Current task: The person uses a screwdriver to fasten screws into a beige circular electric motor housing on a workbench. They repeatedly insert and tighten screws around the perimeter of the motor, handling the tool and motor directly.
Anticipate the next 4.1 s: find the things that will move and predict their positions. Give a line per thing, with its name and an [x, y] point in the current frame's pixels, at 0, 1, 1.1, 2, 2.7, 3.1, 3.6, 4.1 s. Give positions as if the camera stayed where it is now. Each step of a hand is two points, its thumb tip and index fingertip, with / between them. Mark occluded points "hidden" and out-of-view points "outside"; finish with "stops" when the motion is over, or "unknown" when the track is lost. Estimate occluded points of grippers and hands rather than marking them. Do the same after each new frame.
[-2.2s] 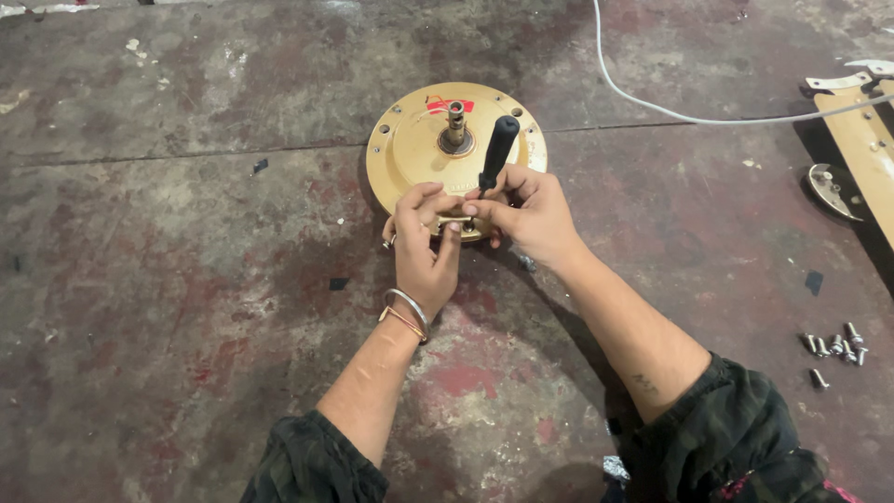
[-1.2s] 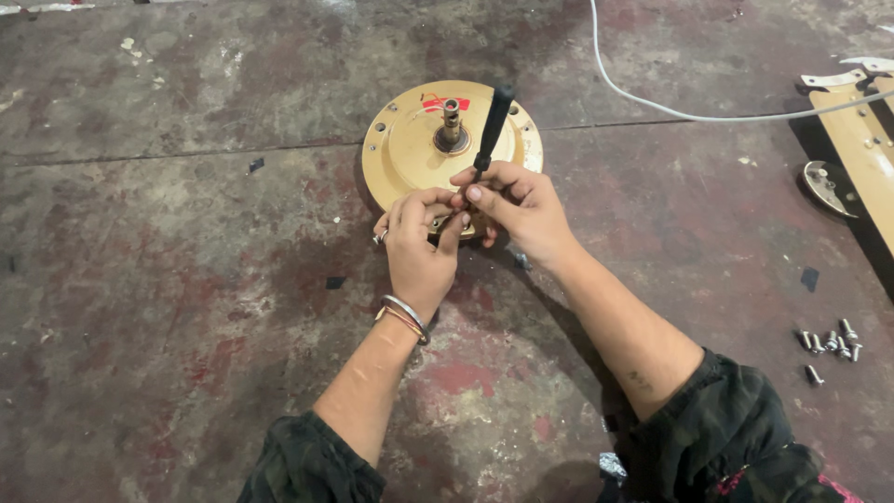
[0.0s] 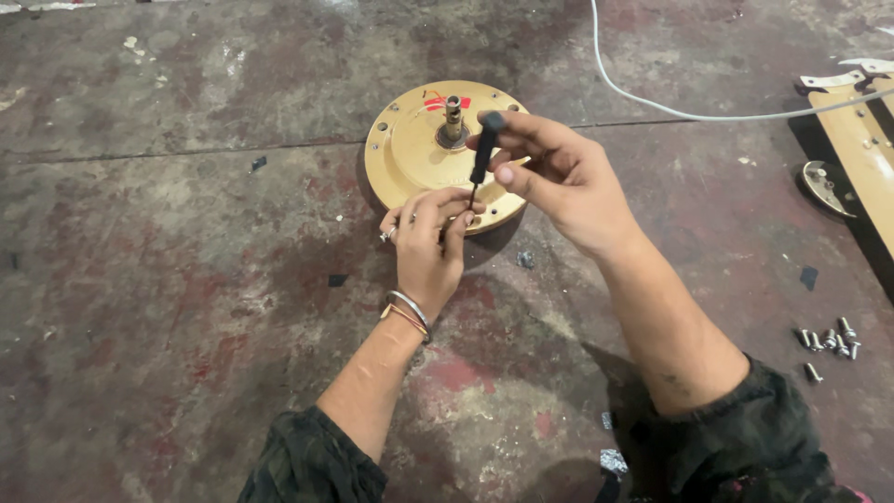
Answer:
black-handled screwdriver: [481, 162] [482, 173] [478, 176] [483, 177] [493, 174] [478, 179] [449, 167] [465, 171]
left hand: [466, 215]/[463, 197] [473, 198]/[461, 189] [471, 203]/[462, 194] [475, 205]/[474, 181] [476, 200]/[457, 146] [481, 201]/[474, 171] [464, 187]/[456, 165] [473, 196]/[478, 161]
right hand: [502, 172]/[493, 115] [492, 188]/[473, 165] [491, 193]/[472, 167] [479, 194]/[493, 147] [488, 202]/[487, 124] [486, 199]/[511, 139] [490, 323]/[494, 273] [494, 247]/[500, 179]

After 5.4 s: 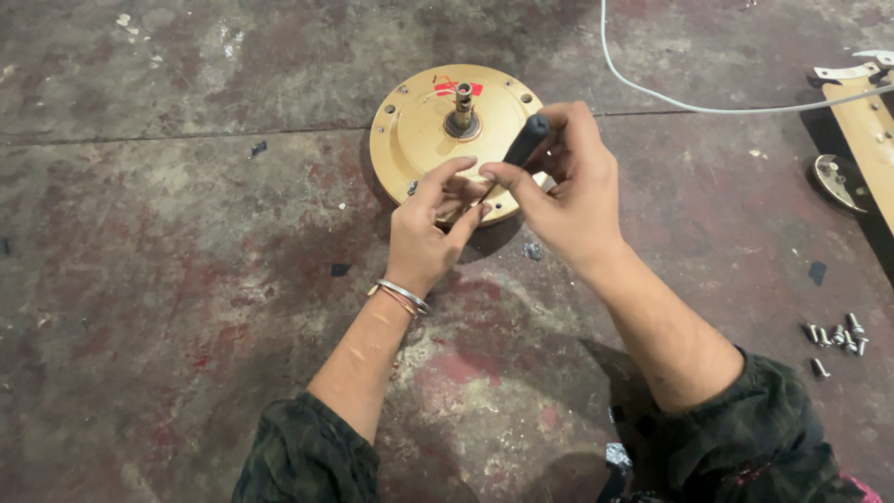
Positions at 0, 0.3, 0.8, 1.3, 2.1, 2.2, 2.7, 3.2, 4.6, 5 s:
left hand: [480, 207]/[471, 163] [473, 201]/[464, 172] [476, 207]/[475, 177] [476, 205]/[470, 181] [461, 202]/[468, 182] [469, 206]/[470, 181] [473, 206]/[473, 183] [477, 210]/[470, 189] [476, 206]/[471, 184] [466, 204]/[475, 189]
right hand: [493, 163]/[528, 124] [494, 160]/[526, 86] [510, 160]/[503, 114] [494, 169]/[504, 109] [491, 167]/[523, 107] [487, 171]/[519, 96] [508, 172]/[489, 111] [486, 164]/[533, 122] [480, 182]/[524, 128] [515, 170]/[488, 114]

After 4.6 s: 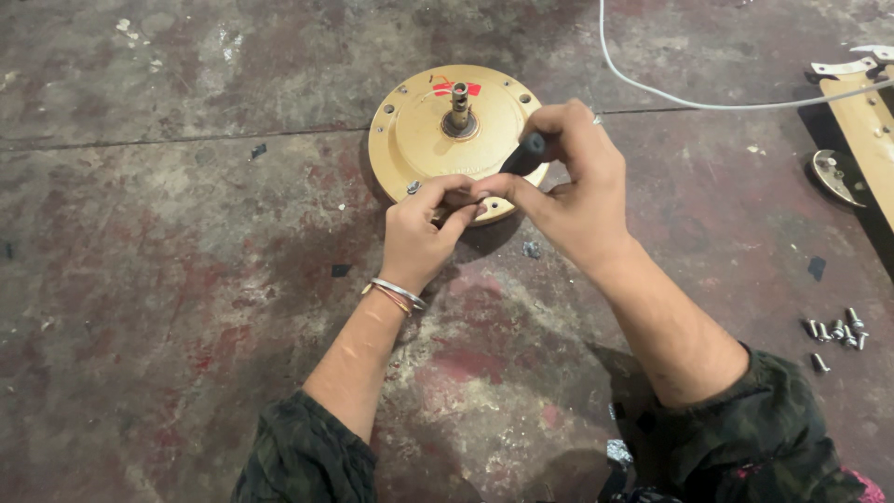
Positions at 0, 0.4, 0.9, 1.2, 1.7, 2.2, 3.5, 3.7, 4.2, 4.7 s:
black-handled screwdriver: [514, 166] [493, 161] [512, 159] [506, 164] [496, 155] [524, 148] [519, 161] [512, 157] stops
small metal screw: hidden hidden hidden [458, 212] [457, 212] [492, 207] [485, 207] stops
left hand: [475, 204]/[471, 182] [466, 203]/[474, 188] [466, 206]/[475, 180] [416, 192]/[423, 168] [420, 203]/[425, 185] [493, 230]/[481, 166] [488, 225]/[448, 147] [496, 223]/[448, 146] stops
right hand: [480, 180]/[523, 125] [515, 168]/[487, 111] [500, 160]/[525, 118] [489, 165]/[522, 119] [510, 156]/[503, 76] [507, 145]/[534, 71] [515, 138]/[528, 80] [523, 147]/[519, 93] [516, 154]/[520, 85] [515, 143]/[547, 74]

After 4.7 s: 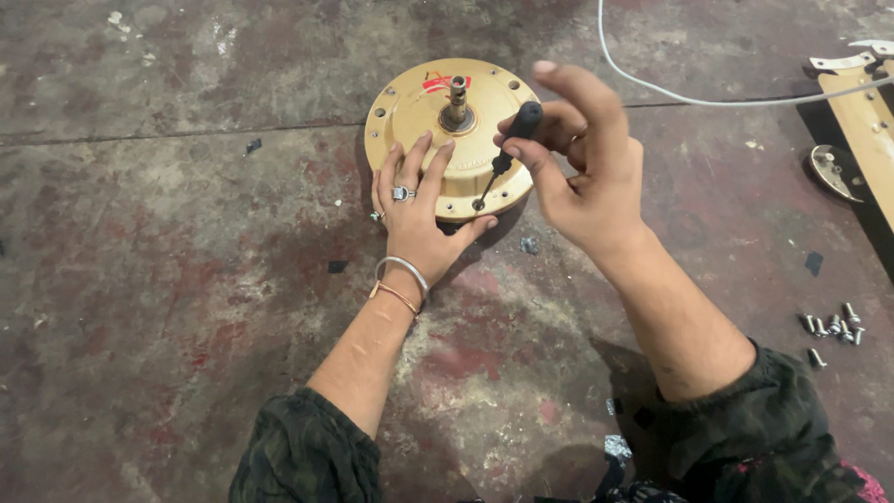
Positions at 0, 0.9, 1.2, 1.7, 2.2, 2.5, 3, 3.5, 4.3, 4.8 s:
right hand: [513, 136]/[544, 67] [520, 141]/[536, 105] [517, 141]/[535, 105] [520, 145]/[537, 113] [519, 146]/[536, 116] [520, 147]/[539, 114] [535, 137]/[565, 105] [531, 133]/[560, 96] [522, 138]/[537, 94] [513, 143]/[540, 91]

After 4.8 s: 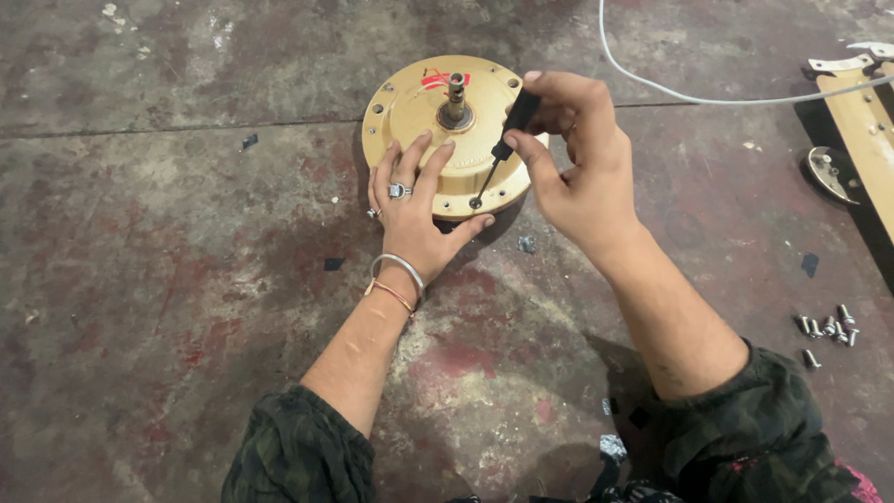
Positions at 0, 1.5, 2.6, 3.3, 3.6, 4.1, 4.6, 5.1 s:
black-handled screwdriver: [507, 141] [521, 124] [531, 117] [509, 134] [517, 126] [515, 124] [520, 117] [509, 125]
beige circular motor housing: [453, 136] [463, 121] [463, 125] [469, 132] [469, 132] [472, 122] [470, 125] [480, 120]
left hand: [491, 221]/[449, 148] [486, 218]/[442, 143] [494, 218]/[452, 149] [495, 222]/[453, 155] [491, 224]/[452, 155] [481, 230]/[452, 152] [474, 233]/[451, 152] [468, 204]/[406, 140]
right hand: [512, 137]/[540, 85] [526, 109]/[532, 45] [519, 101]/[557, 2] [493, 131]/[505, 31] [503, 120]/[513, 29] [498, 125]/[505, 25] [520, 115]/[520, 13] [514, 125]/[489, 40]

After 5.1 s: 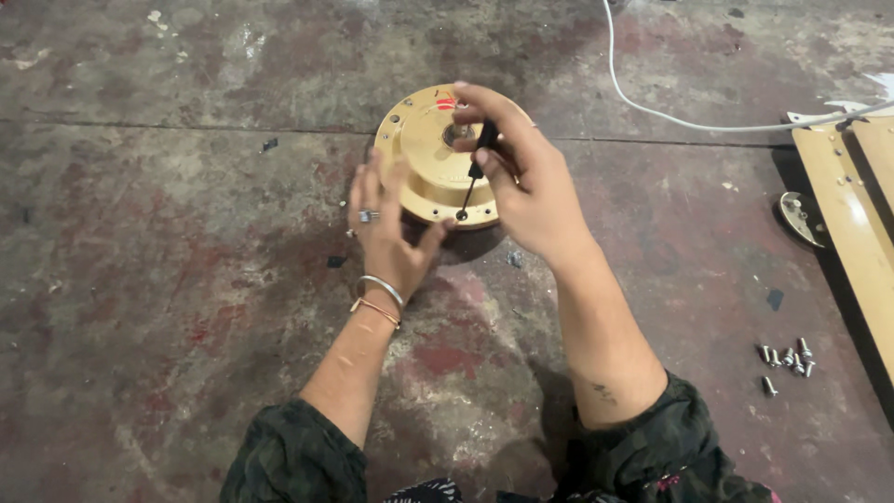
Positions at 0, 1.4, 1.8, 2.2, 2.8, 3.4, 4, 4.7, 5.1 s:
left hand: [450, 221]/[398, 162] [463, 234]/[422, 164] stops
right hand: [485, 161]/[463, 92] [478, 132]/[491, 74] [486, 134]/[498, 85] [465, 137]/[476, 100] [485, 143]/[479, 88] [472, 146]/[483, 90] [474, 148]/[481, 89] [482, 135]/[495, 91] [480, 143]/[481, 97]

